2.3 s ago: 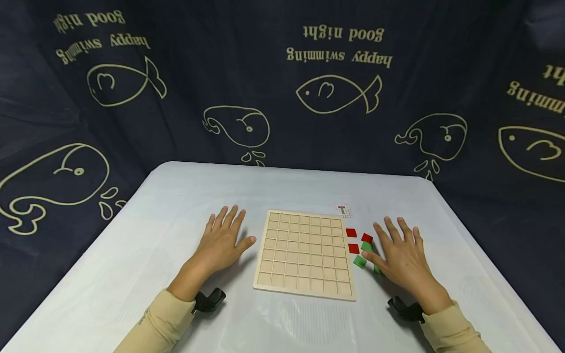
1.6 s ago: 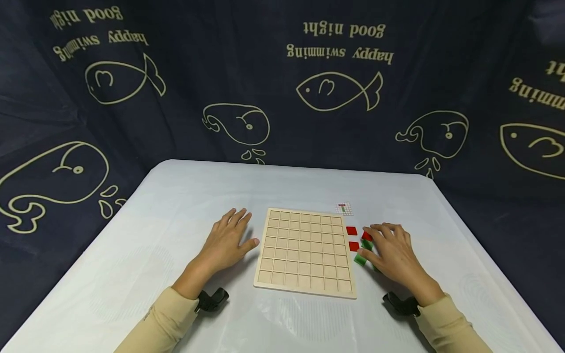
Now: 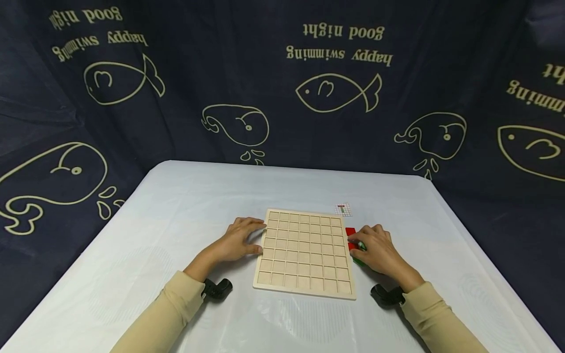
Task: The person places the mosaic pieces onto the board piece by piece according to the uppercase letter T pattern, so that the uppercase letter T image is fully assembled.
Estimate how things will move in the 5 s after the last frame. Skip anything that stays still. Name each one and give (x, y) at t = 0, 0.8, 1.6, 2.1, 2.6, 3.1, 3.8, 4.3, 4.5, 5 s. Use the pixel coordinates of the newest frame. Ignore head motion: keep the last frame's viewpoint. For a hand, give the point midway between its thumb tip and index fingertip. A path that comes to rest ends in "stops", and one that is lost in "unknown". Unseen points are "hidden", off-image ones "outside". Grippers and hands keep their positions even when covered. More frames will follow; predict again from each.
wooden grid board: (305, 253) (305, 253) (304, 258) (305, 263) stops
red square tile: (353, 246) (353, 247) (353, 246) (342, 243) (328, 239) (314, 236) (300, 235) (295, 234) stops
left hand: (265, 238) (267, 243) (266, 248) (264, 254) stops
right hand: (351, 246) (355, 249) (354, 247) (343, 244) (328, 241) (314, 239) (299, 236) (295, 236) stops

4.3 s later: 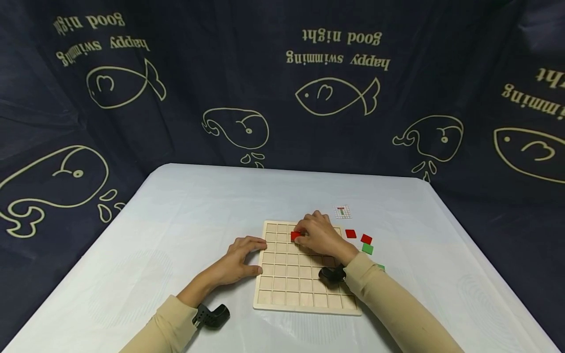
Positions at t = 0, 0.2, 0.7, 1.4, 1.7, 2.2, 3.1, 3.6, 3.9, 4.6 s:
right hand: (295, 238) (293, 239) (292, 239) (292, 241) (292, 240) (303, 233) (330, 228) (339, 226) (344, 227) (352, 234)

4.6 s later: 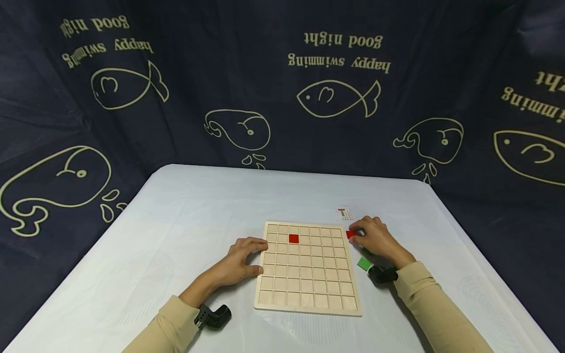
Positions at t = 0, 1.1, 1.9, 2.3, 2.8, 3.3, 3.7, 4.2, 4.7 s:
red square tile: (351, 234) (351, 235) (351, 234) (345, 233) (328, 232) (317, 235) (311, 235) (307, 238) (305, 238)
right hand: (352, 235) (357, 237) (355, 236) (348, 235) (331, 235) (320, 236) (312, 237) (309, 240) (306, 241)

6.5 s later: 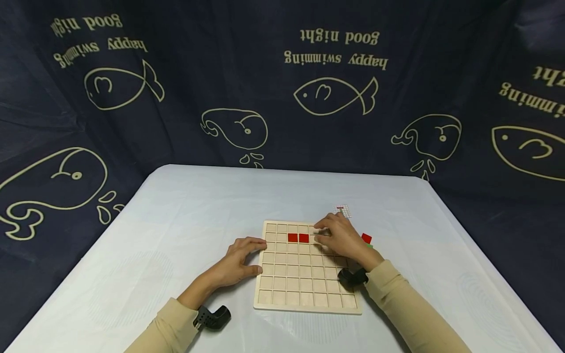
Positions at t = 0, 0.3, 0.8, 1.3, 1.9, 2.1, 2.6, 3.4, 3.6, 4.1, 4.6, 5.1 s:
red square tile: (366, 238) (366, 238) (366, 238) (366, 238) (366, 238) (366, 236) (365, 237) (365, 238) (366, 238) (362, 236) (350, 234) (334, 233)
right hand: (315, 234) (325, 230) (339, 229) (353, 232) (361, 235) (363, 236) (368, 239) (372, 242) (372, 241) (368, 238) (355, 235) (339, 235)

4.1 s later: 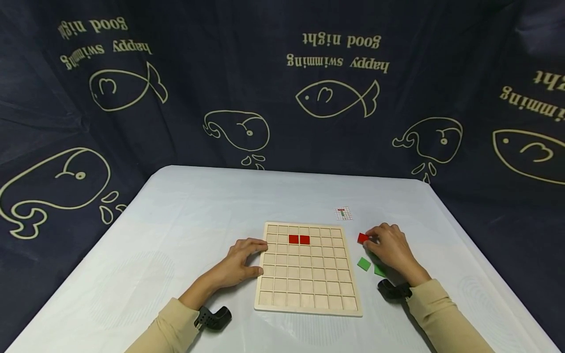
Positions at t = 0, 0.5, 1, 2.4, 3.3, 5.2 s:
red square tile: (363, 238) (351, 236) (335, 235) (316, 240) stops
right hand: (369, 240) (355, 238) (340, 237) (319, 242) (318, 243) (338, 241)

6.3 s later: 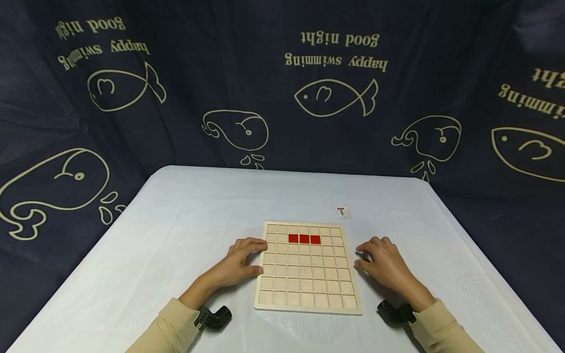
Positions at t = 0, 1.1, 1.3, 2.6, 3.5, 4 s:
green square tile: hidden (364, 262) (364, 262) (348, 250) (322, 245) (313, 246)
right hand: (358, 257) (367, 266) (368, 266) (352, 252) (325, 247) (315, 249)

